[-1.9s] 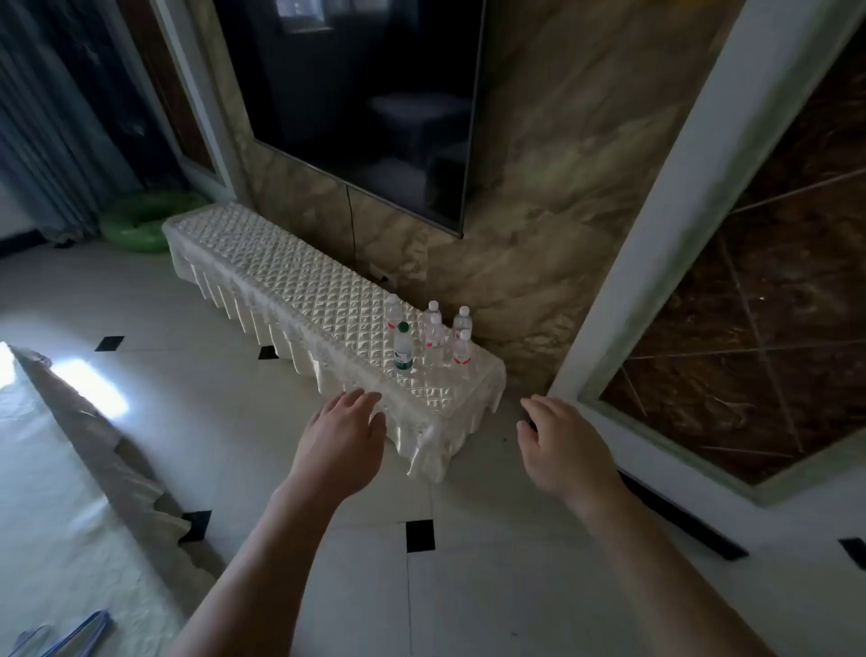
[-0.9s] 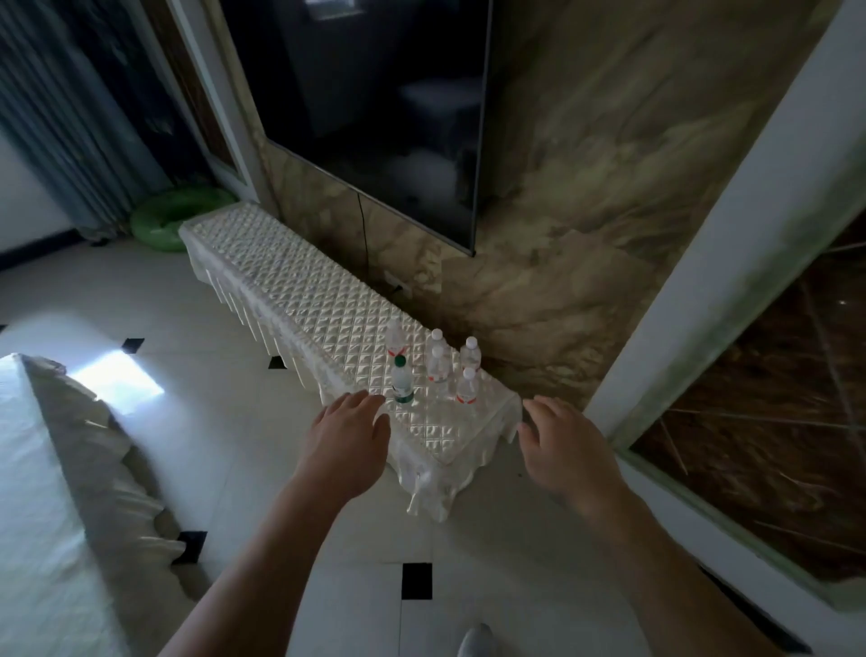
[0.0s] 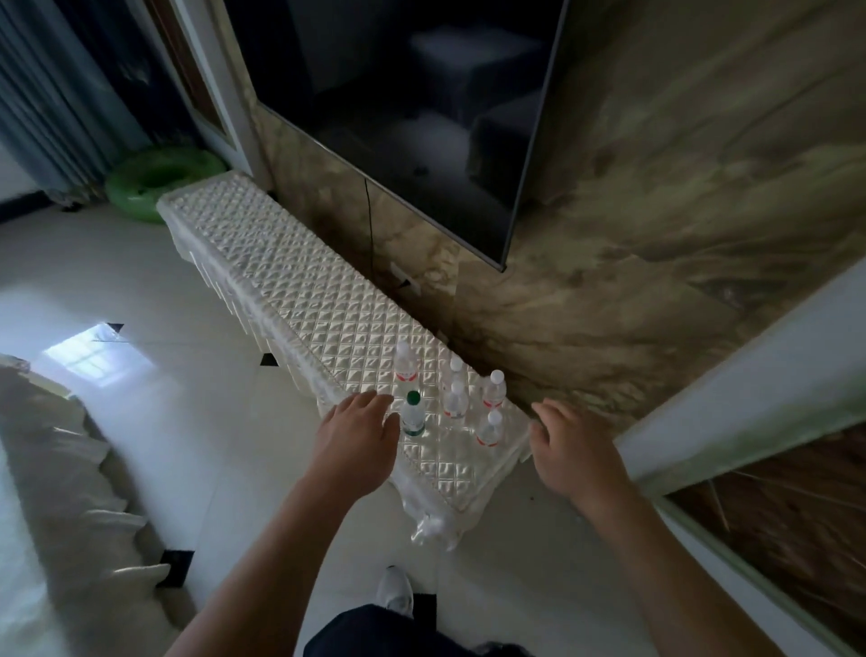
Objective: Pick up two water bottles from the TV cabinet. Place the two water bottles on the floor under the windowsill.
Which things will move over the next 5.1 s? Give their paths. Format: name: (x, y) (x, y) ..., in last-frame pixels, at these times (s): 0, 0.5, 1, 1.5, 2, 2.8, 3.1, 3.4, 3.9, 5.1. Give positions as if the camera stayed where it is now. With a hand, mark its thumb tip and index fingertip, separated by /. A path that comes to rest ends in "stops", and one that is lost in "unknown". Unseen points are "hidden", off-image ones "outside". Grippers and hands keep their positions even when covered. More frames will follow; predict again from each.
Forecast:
green-capped water bottle: (413, 413) (413, 413) (413, 413) (413, 413) (411, 413) (417, 369) (420, 338) (418, 319) (400, 308) outside
clear white-capped water bottle: (489, 431) (489, 431) (489, 431) (489, 431) (493, 429) (506, 387) (519, 355) (524, 326) (516, 312) (104, 267)
left hand: (394, 410)/(392, 393) (402, 389)/(398, 374) (422, 409)/(404, 382) (424, 425)/(402, 401) (427, 420)/(409, 405) (432, 382)/(417, 358) (439, 352)/(421, 325) (437, 335)/(418, 302) (424, 326)/(398, 293) (1, 318)/outside
right hand: (532, 418)/(533, 399) (514, 399)/(519, 384) (493, 420)/(508, 401) (475, 430)/(499, 421) (473, 428)/(499, 422) (487, 392)/(512, 381) (496, 364)/(521, 352) (507, 335)/(532, 307) (500, 322)/(520, 279) (81, 282)/(110, 228)

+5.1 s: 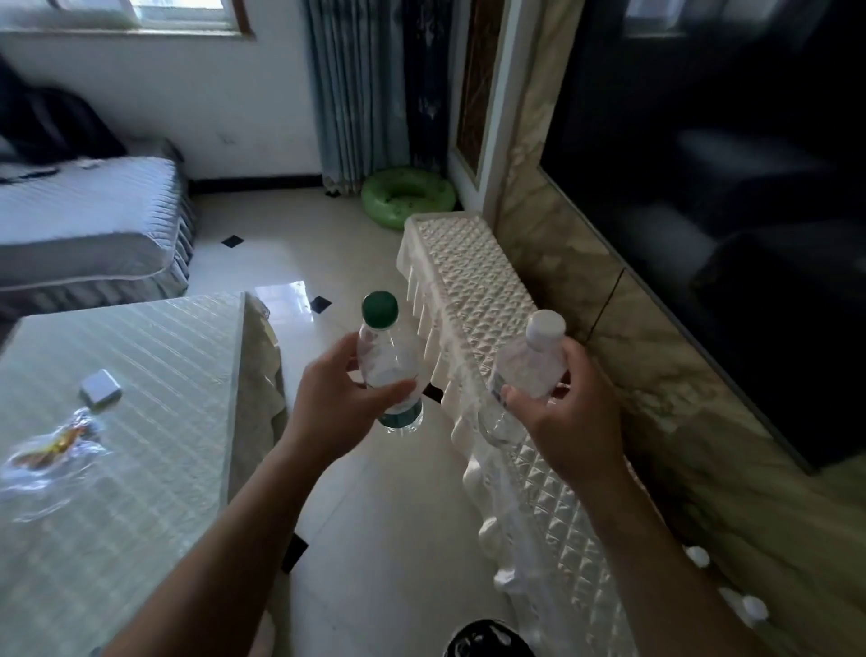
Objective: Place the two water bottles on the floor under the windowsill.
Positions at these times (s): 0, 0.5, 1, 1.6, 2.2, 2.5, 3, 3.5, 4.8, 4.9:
green-capped water bottle: (390, 364) (358, 273) (344, 193) (280, 129) (268, 91) (273, 75) (255, 58) (220, 39) (168, 14) (162, 11)
clear white-capped water bottle: (522, 378) (469, 273) (436, 186) (352, 124) (325, 94) (326, 71) (301, 52) (267, 41) (209, 15) (202, 14)
left hand: (415, 387)/(386, 340) (375, 287)/(356, 252) (359, 207)/(343, 178) (293, 142)/(279, 116) (280, 97)/(267, 81) (285, 78)/(271, 68) (264, 59)/(252, 53) (230, 42)/(220, 35) (177, 19)/(167, 9) (170, 16)/(161, 6)
right hand: (500, 387)/(541, 338) (455, 281)/(477, 249) (423, 195)/(441, 167) (340, 129)/(357, 112) (318, 97)/(331, 82) (320, 75)/(329, 59) (296, 57)/(302, 39) (262, 44)/(270, 31) (204, 15)/(209, 8) (198, 13)/(204, 8)

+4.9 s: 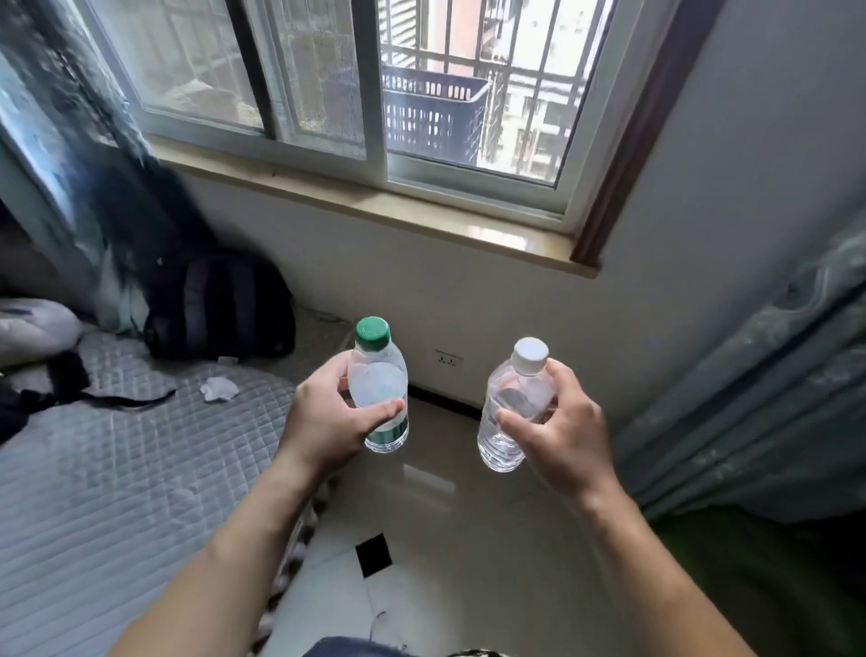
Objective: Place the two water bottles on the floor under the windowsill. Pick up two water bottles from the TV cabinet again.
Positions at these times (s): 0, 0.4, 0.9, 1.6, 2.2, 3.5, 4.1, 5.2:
green-capped water bottle: (379, 386) (371, 312) (395, 257) (399, 292) (404, 359) (403, 394) (401, 394) hidden
clear white-capped water bottle: (514, 405) (480, 338) (467, 267) (441, 300) (430, 371) (429, 407) stops
left hand: (400, 407)/(385, 362) (388, 327)/(375, 296) (407, 270)/(395, 245) (406, 303)/(399, 285) (411, 367)/(407, 355) (409, 400)/(406, 390) (409, 400)/(398, 384) (407, 285)/(404, 279)
right hand: (501, 413)/(530, 360) (467, 345)/(494, 306) (458, 274)/(473, 245) (434, 307)/(444, 288) (422, 378)/(431, 363) (421, 411)/(429, 397) (418, 405)/(433, 390) (444, 299)/(451, 288)

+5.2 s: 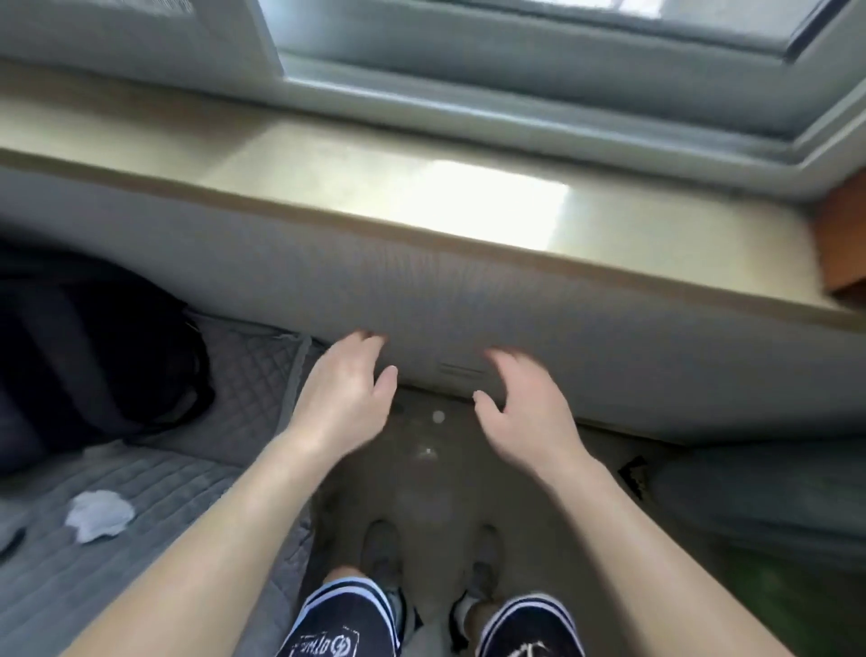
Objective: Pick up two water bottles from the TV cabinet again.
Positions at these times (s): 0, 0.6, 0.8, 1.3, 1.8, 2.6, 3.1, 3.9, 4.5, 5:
left hand: (390, 362)/(378, 332) (418, 305)/(410, 243) (450, 293)/(439, 224) (499, 305)/(482, 222) (508, 450)/(528, 318) unknown
right hand: (479, 392)/(487, 349) (645, 346)/(642, 287) (740, 329)/(734, 299) outside unknown

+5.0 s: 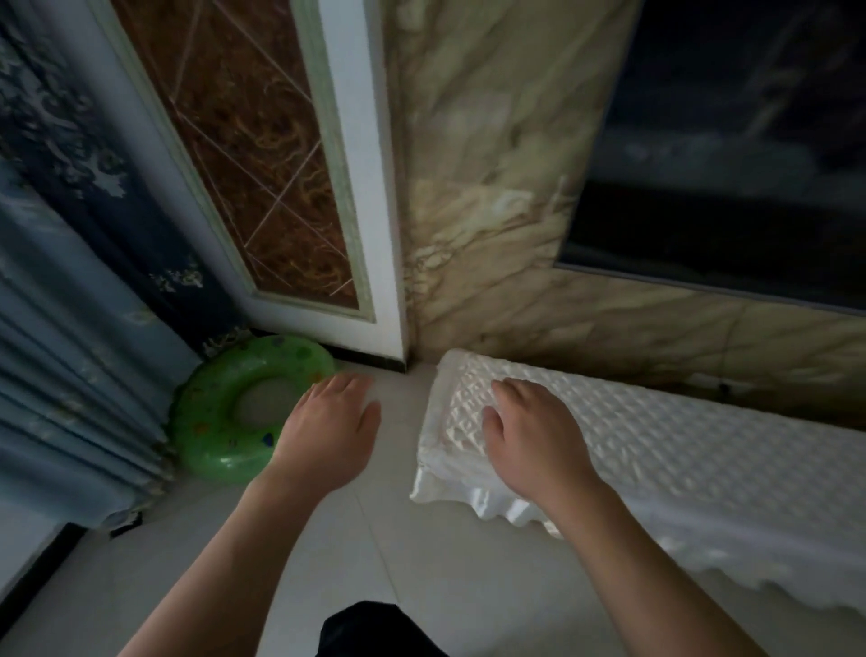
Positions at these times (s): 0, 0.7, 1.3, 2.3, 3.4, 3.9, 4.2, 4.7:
left hand: (374, 400)/(366, 390) (573, 361)/(562, 346) (702, 320)/(674, 316) outside outside outside outside outside
right hand: (491, 407)/(495, 405) (704, 383)/(696, 370) (824, 350)/(812, 349) outside outside outside outside outside

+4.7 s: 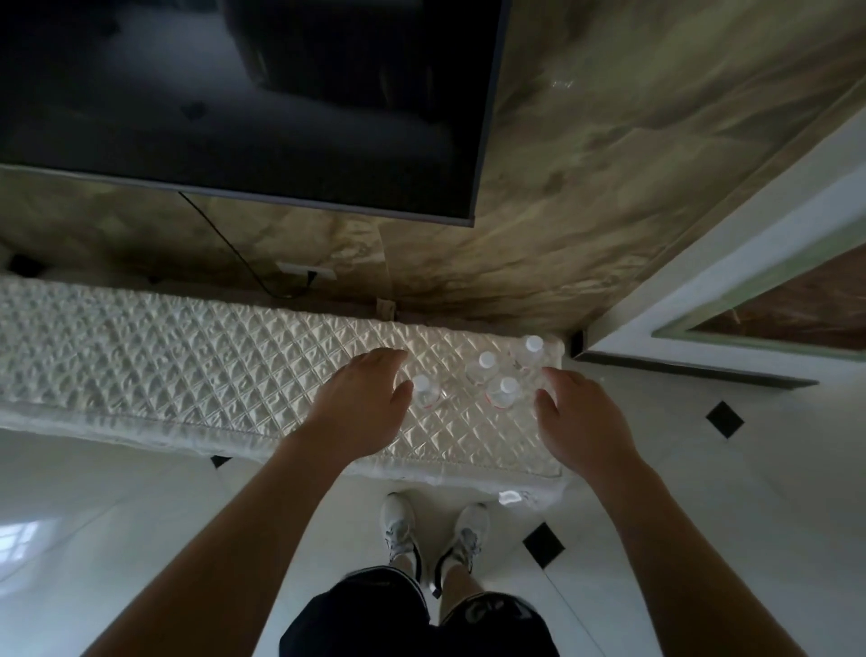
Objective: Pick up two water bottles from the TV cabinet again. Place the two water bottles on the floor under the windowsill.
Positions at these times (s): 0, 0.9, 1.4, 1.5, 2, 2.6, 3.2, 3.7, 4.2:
white-capped water bottle with red label: (425, 392) (425, 392) (425, 392) (425, 392) (423, 388) (409, 351) (314, 323) (228, 348) (176, 453)
white-capped water bottle with red label: (505, 393) (505, 393) (505, 393) (505, 393) (506, 392) (510, 368) (455, 342) (386, 350) (371, 402)
left hand: (409, 375)/(407, 344) (420, 388)/(416, 350) (421, 414)/(435, 364) (419, 415)/(436, 367) (424, 410)/(433, 371) (419, 380)/(416, 329) (345, 354)/(310, 295) (272, 379)/(220, 299) (245, 471)/(138, 390)
right hand: (540, 388)/(542, 367) (506, 389)/(520, 367) (493, 405)/(520, 373) (491, 405)/(518, 374) (494, 404)/(514, 381) (491, 385)/(521, 355) (425, 368)/(468, 311) (364, 382)/(399, 295) (355, 442)/(360, 339)

